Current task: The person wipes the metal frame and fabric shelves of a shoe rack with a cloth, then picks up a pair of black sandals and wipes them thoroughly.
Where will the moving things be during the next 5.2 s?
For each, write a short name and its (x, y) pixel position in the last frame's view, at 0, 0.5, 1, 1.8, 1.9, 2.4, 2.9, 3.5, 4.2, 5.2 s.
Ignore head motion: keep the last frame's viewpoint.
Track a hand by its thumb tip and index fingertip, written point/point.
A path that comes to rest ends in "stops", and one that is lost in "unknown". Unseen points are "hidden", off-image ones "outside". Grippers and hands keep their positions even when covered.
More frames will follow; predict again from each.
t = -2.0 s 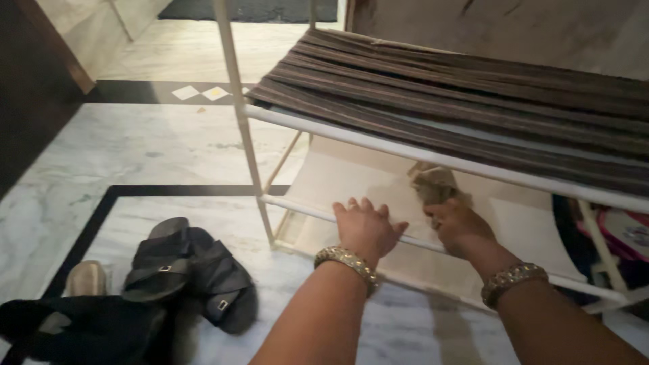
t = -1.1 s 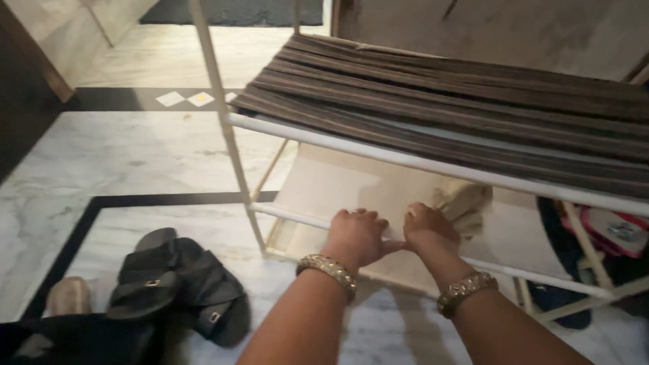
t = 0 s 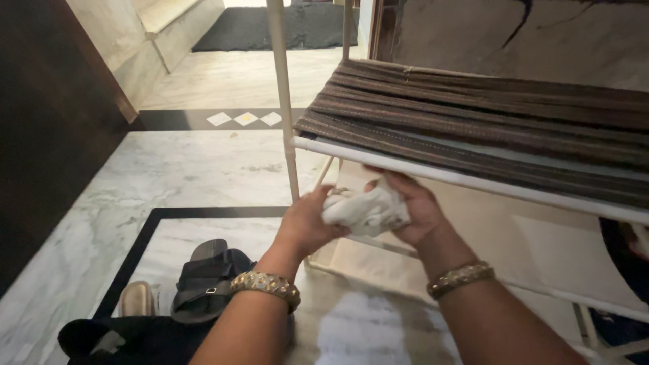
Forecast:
off-white cleaning cloth: (365, 210) (376, 213) (371, 206) (403, 182) (402, 154) (430, 149) (544, 175) (533, 168) (532, 163) (531, 157)
left hand: (348, 233)/(335, 187) (353, 231)/(342, 195) (378, 221)/(345, 178) (391, 138)/(374, 139) (386, 126)/(368, 118) (427, 157)/(406, 124) (558, 217)/(527, 145) (485, 190)/(477, 146) (484, 192)/(469, 144) (397, 163)/(395, 162)
right hand: (390, 173)/(371, 170) (392, 227)/(405, 197) (383, 209)/(374, 204) (394, 200)/(397, 151) (396, 184)/(406, 133) (450, 204)/(433, 151) (564, 224)/(550, 163) (580, 219)/(560, 161) (589, 205)/(562, 154) (581, 193)/(573, 145)

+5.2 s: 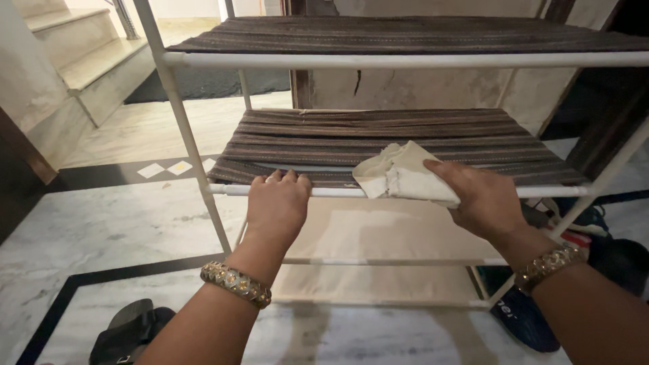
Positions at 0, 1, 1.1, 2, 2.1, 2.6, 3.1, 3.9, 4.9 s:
off-white cleaning cloth: (404, 174) (406, 169) (409, 167) (537, 132) (486, 142) (497, 164) (427, 181) (385, 181) (410, 187)
left hand: (298, 190)/(299, 190) (305, 196)/(300, 180) (319, 201)/(303, 179) (416, 217)/(387, 175) (416, 218)/(387, 177) (403, 227)/(389, 180) (389, 234)/(383, 191) (341, 211)/(318, 181) (346, 204)/(320, 173)
right hand: (445, 199)/(427, 162) (450, 191)/(430, 156) (447, 190)/(431, 153) (553, 164)/(566, 125) (505, 173)/(510, 135) (520, 188)/(516, 169) (409, 204)/(404, 170) (346, 184)/(350, 167) (387, 181)/(374, 165)

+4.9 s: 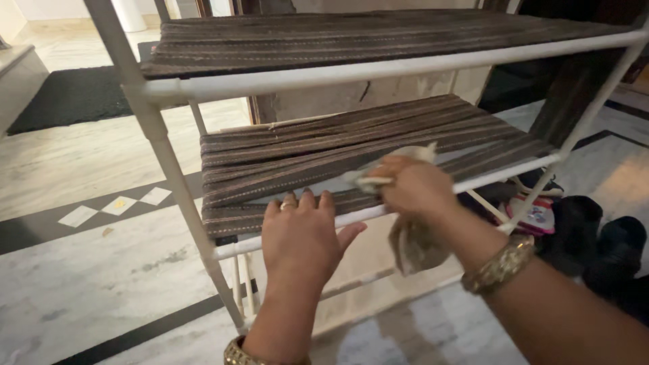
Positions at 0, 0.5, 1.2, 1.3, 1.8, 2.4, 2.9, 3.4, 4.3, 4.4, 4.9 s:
off-white cleaning cloth: (411, 193) (420, 181) (527, 158) (530, 157) (542, 156) (510, 153) (504, 153) (486, 169) (416, 227) (409, 262) (405, 301)
left hand: (364, 227)/(323, 196) (367, 227)/(324, 203) (472, 236)/(439, 178) (485, 237)/(457, 176) (511, 217)/(498, 162) (444, 213)/(445, 174) (435, 220)/(440, 170) (416, 233)/(445, 189) (342, 296)/(327, 262) (349, 304)/(331, 272) (356, 316)/(342, 285)
right hand: (387, 190)/(368, 175) (446, 225)/(410, 199) (540, 182)/(511, 160) (549, 186)/(522, 165) (551, 190)/(547, 161) (513, 189)/(508, 175) (500, 190)/(492, 173) (490, 206)/(475, 190) (428, 261)/(412, 243) (417, 275)/(396, 258) (420, 270)/(397, 254)

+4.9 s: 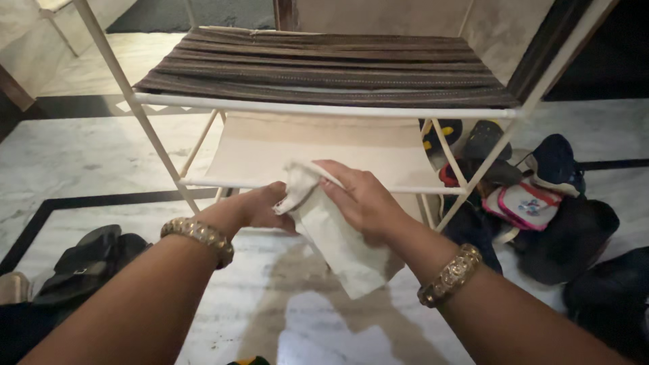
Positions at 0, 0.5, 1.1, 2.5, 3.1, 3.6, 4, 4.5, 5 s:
off-white cleaning cloth: (330, 225) (306, 194) (200, 205) (155, 220) (168, 214) (163, 187) (158, 168) (202, 150) (218, 159)
black buckled sandal: (83, 264) (83, 264) (83, 264) (71, 245) (46, 278) (49, 227) (159, 239) (157, 209) (166, 205)
left hand: (293, 229)/(297, 205) (296, 177)/(303, 177) (163, 186)/(174, 181) (120, 251)/(123, 250) (100, 251)/(104, 248) (108, 228)/(114, 226) (174, 198)/(182, 181) (191, 187)/(187, 176) (181, 179)/(184, 156)
right hand: (324, 184)/(313, 166) (309, 206)/(314, 167) (210, 195)/(197, 188) (178, 214)/(158, 198) (190, 201)/(174, 194) (186, 169)/(177, 168) (163, 193)/(175, 169) (193, 219)/(200, 179) (205, 213)/(218, 183)

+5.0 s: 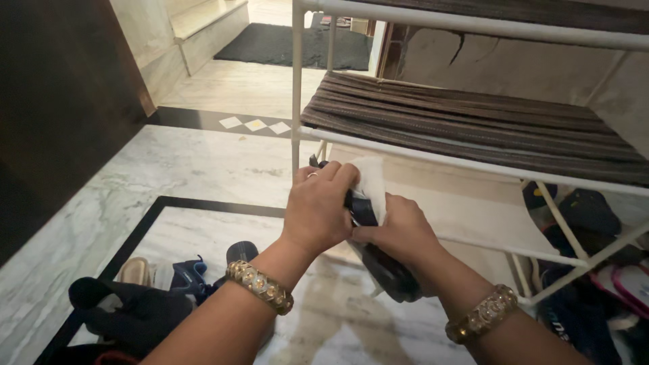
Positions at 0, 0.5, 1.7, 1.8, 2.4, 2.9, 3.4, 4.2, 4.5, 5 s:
off-white cleaning cloth: (369, 188) (356, 193) (336, 185) (334, 186) (331, 205) (317, 252) (312, 277) (309, 284) (316, 294) (330, 290)
black buckled sandal: (365, 228) (355, 221) (306, 176) (301, 170) (306, 172) (324, 245) (310, 307) (318, 288) stops
left hand: (341, 202)/(353, 182) (341, 194)/(334, 173) (306, 177)/(307, 180) (303, 177)/(305, 181) (298, 165)/(305, 174) (303, 219)/(282, 225) (291, 286)/(275, 275) (307, 342)/(274, 287) (293, 341)/(272, 287) (311, 333)/(285, 282)
right hand: (353, 237)/(361, 209) (357, 246)/(367, 216) (355, 212)/(333, 189) (354, 204)/(331, 185) (368, 215)/(335, 164) (340, 266)/(321, 220) (331, 277)/(313, 242) (316, 326)/(302, 290) (346, 321)/(321, 307) (358, 317)/(335, 302)

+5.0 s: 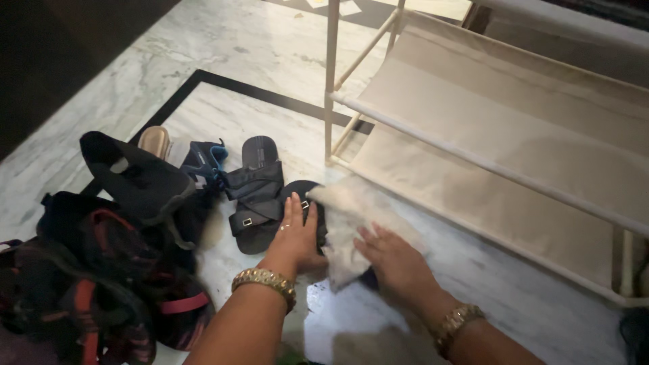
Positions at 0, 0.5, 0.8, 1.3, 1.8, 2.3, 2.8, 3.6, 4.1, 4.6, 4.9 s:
off-white cleaning cloth: (355, 225) (370, 234) (400, 212) (370, 224) (372, 230) (399, 153) (362, 37) outside outside outside outside
black buckled sandal: (322, 231) (322, 231) (354, 226) (338, 212) (343, 211) (366, 238) hidden hidden outside outside outside
left hand: (323, 261)/(309, 203) (327, 245)/(316, 199) (326, 223)/(321, 209) (326, 222)/(325, 213) (324, 220)/(326, 210) (320, 189)/(325, 171) (343, 90)/(356, 49) outside outside outside outside
right hand: (379, 262)/(356, 239) (396, 269)/(380, 253) (405, 211)/(415, 211) (344, 288)/(346, 252) (372, 267)/(360, 249) (399, 155)/(413, 130) (350, 96)/(375, 20) outside outside outside (407, 34)/outside

